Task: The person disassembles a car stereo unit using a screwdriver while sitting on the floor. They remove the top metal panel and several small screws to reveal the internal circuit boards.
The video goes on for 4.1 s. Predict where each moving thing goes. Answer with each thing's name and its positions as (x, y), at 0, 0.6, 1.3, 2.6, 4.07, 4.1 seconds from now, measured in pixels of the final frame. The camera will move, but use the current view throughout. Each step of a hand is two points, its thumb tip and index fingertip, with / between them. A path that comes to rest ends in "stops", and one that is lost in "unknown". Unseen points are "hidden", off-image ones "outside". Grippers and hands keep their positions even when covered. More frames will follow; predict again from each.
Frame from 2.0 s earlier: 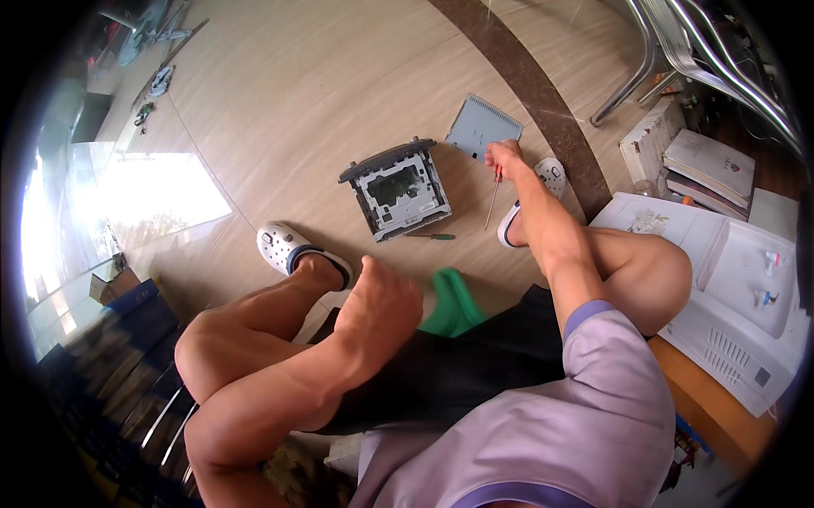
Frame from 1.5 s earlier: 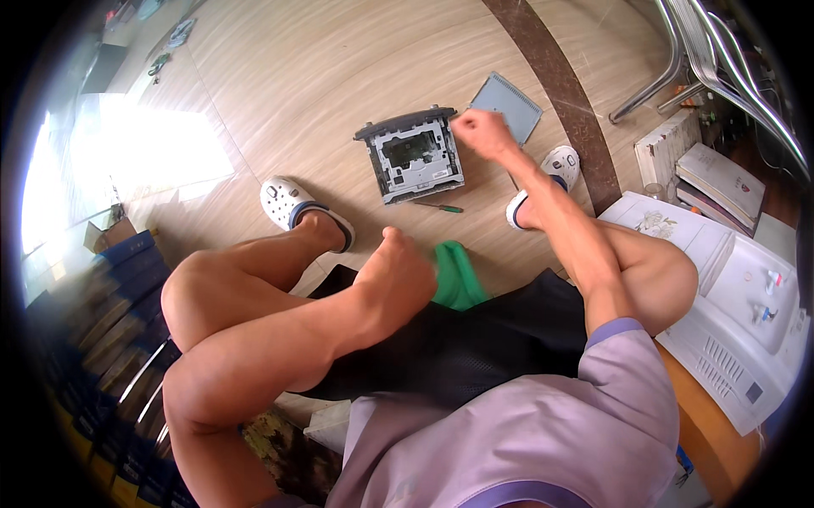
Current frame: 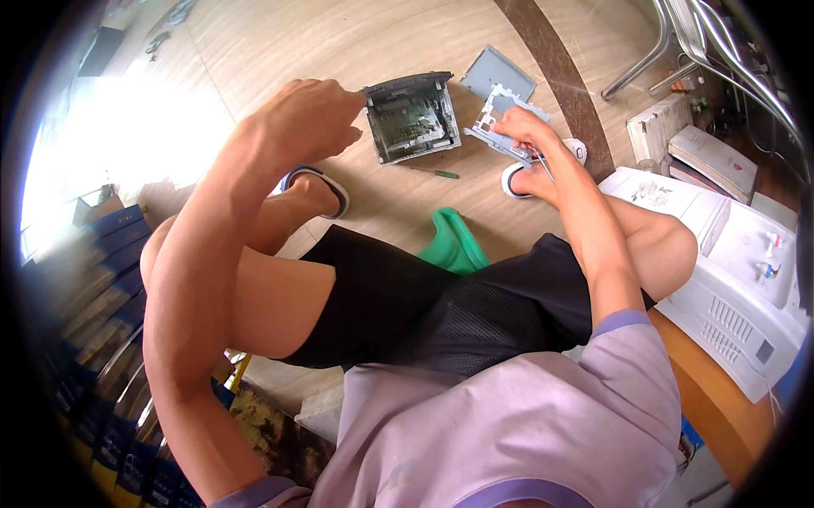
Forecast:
red-handled screwdriver: (543, 163) (519, 171) hidden (515, 140) hidden hidden
square metal frame with cutout: (507, 124) (495, 139) (486, 127) stops
narrow metal support bracket: (415, 117) (415, 117) (415, 117) (409, 124) (487, 126) (486, 126)
left hand: (346, 132)/(343, 111) (353, 126)/(354, 102) (351, 109)/(351, 88) (341, 58)/(328, 42) (370, 52)/(359, 31) (367, 54)/(357, 34)
right hand: (487, 127)/(505, 137) (479, 144)/(493, 153) (468, 104)/(475, 105) (437, 137)/(435, 133) (489, 156)/(493, 143) (489, 156)/(492, 145)

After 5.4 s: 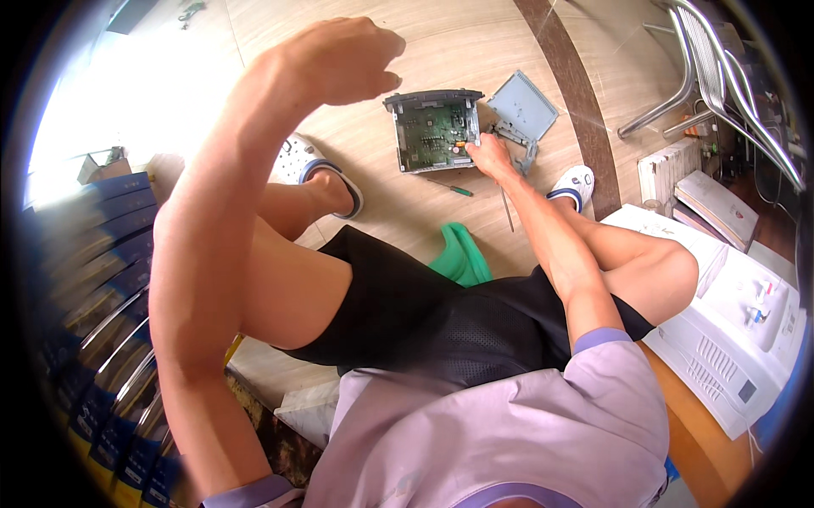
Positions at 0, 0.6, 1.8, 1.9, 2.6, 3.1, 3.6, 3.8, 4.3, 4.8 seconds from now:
car stereo unit: (436, 131) (432, 122) (407, 123) (407, 123) (416, 119) stops
red-handled screwdriver: (504, 197) (515, 189) (508, 145) (506, 147) (507, 112) (499, 134) (477, 148) (476, 148) stops
left hand: (392, 76)/(390, 50) (389, 73)/(388, 46) (359, 80)/(345, 65) (354, 86)/(341, 70) (348, 131)/(350, 127) (385, 221)/(384, 219) (384, 194)/(383, 195) (383, 189)/(382, 190) stops
right hand: (469, 143)/(477, 143) (476, 130)/(481, 131) (438, 133)/(421, 119) (435, 136)/(419, 122) (509, 46)/(504, 41) (512, 131)/(515, 127) (494, 157)/(490, 143) stops

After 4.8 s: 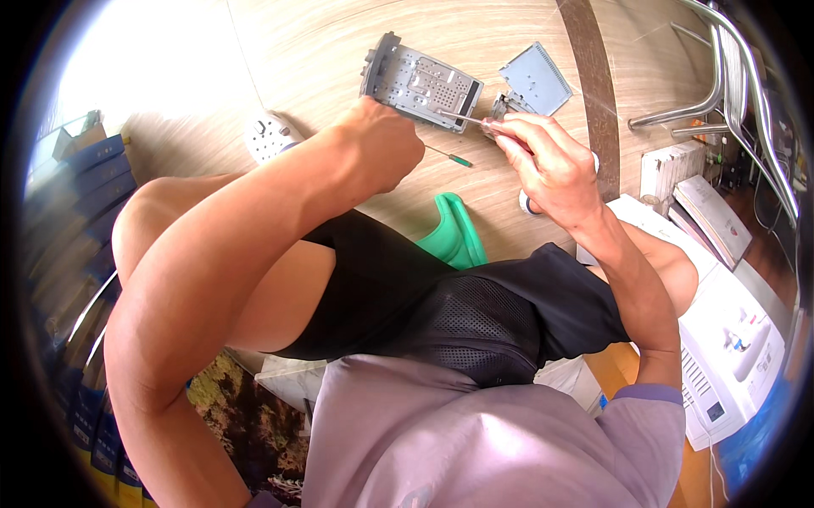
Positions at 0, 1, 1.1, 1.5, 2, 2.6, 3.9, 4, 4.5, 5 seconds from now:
red-handled screwdriver: (487, 124) (475, 123) (471, 121) (467, 123) (474, 114) hidden hidden hidden hidden hidden
left hand: (378, 160)/(377, 160) (380, 159)/(377, 162) (379, 160)/(376, 162) (370, 159)/(371, 160) (358, 159)/(356, 159) (401, 114)/(393, 103) (424, 119)/(419, 105) (423, 119)/(418, 107) (429, 116)/(426, 104) (430, 115)/(424, 109)
right hand: (505, 140)/(506, 125) (475, 130)/(491, 104) (474, 125)/(488, 104) (480, 135)/(483, 124) (474, 126)/(471, 107) (448, 131)/(449, 115) (439, 132)/(428, 111) (440, 132)/(428, 109) (439, 132)/(431, 106) (445, 128)/(440, 114)

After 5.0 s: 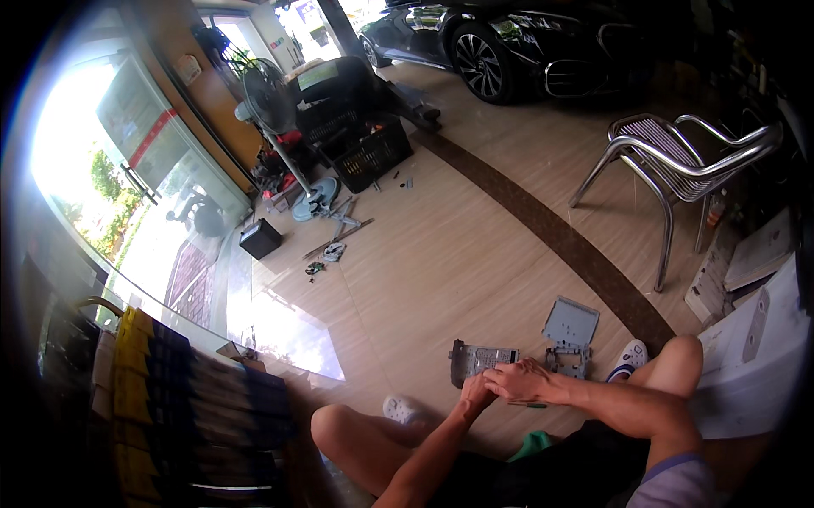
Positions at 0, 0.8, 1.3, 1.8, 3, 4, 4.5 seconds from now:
right hand: (496, 381)/(491, 374) (495, 381)/(486, 373) (499, 379)/(488, 370) (503, 378)/(491, 370) (522, 346)/(516, 343) stops

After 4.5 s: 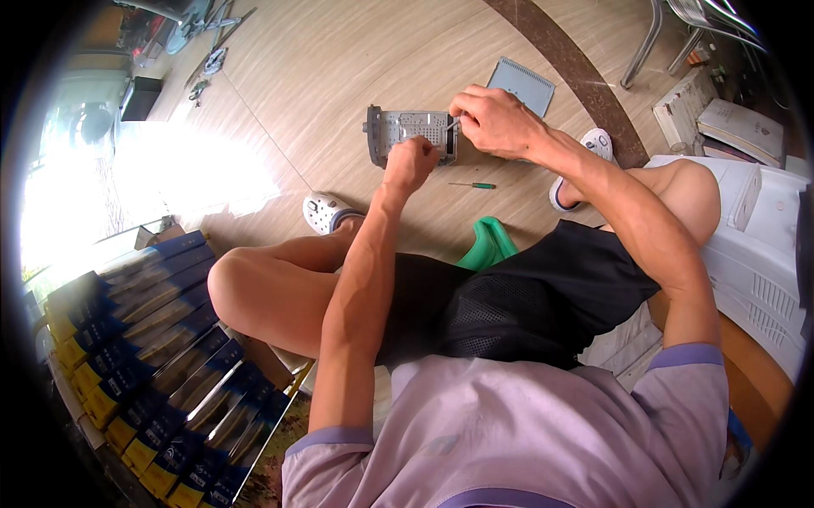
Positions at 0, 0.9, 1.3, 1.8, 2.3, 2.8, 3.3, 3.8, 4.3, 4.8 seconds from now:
left hand: (433, 148)/(429, 148) (422, 136)/(427, 142) (425, 136)/(426, 141) (425, 136)/(426, 141) (422, 138)/(428, 142) (424, 137)/(429, 142) (423, 136)/(428, 141) (424, 136)/(427, 142) (426, 136)/(430, 143) (430, 145)/(433, 150)
right hand: (468, 115)/(462, 114) (469, 114)/(462, 111) (470, 110)/(465, 107) (470, 115)/(464, 112) (456, 109)/(469, 97) (441, 114)/(438, 98) (446, 111)/(449, 100) (432, 97)/(458, 93) (449, 111)/(445, 104) (444, 102)/(438, 100)

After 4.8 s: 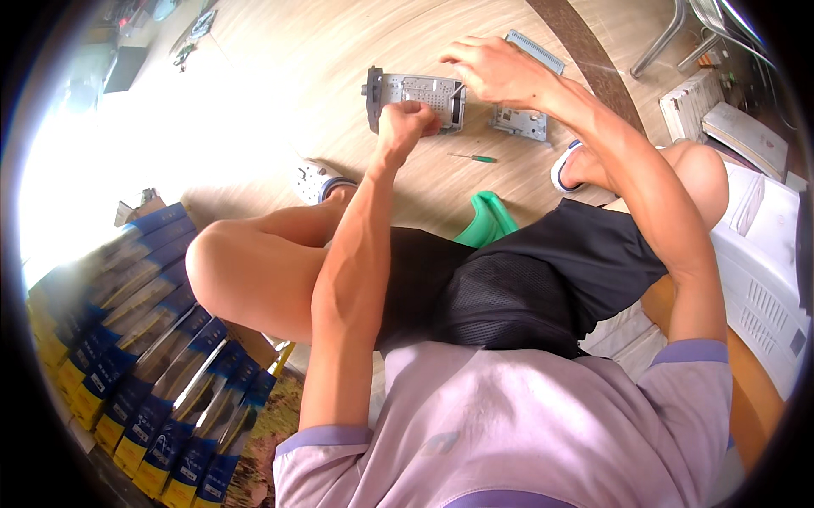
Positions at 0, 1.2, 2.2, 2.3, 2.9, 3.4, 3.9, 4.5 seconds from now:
left hand: (432, 114)/(435, 121) (510, 75)/(511, 78) (414, 176)/(403, 173) (402, 186)/(391, 182) (414, 170)/(414, 173) (432, 117)/(428, 118) (464, 118)/(460, 108) (460, 112)/(457, 102)
right hand: (456, 69)/(448, 67) (462, 94)/(466, 86) (464, 82)/(449, 67) (468, 76)/(455, 65) (468, 76)/(453, 60) (456, 79)/(454, 67) (467, 96)/(453, 84) (459, 91)/(443, 76)

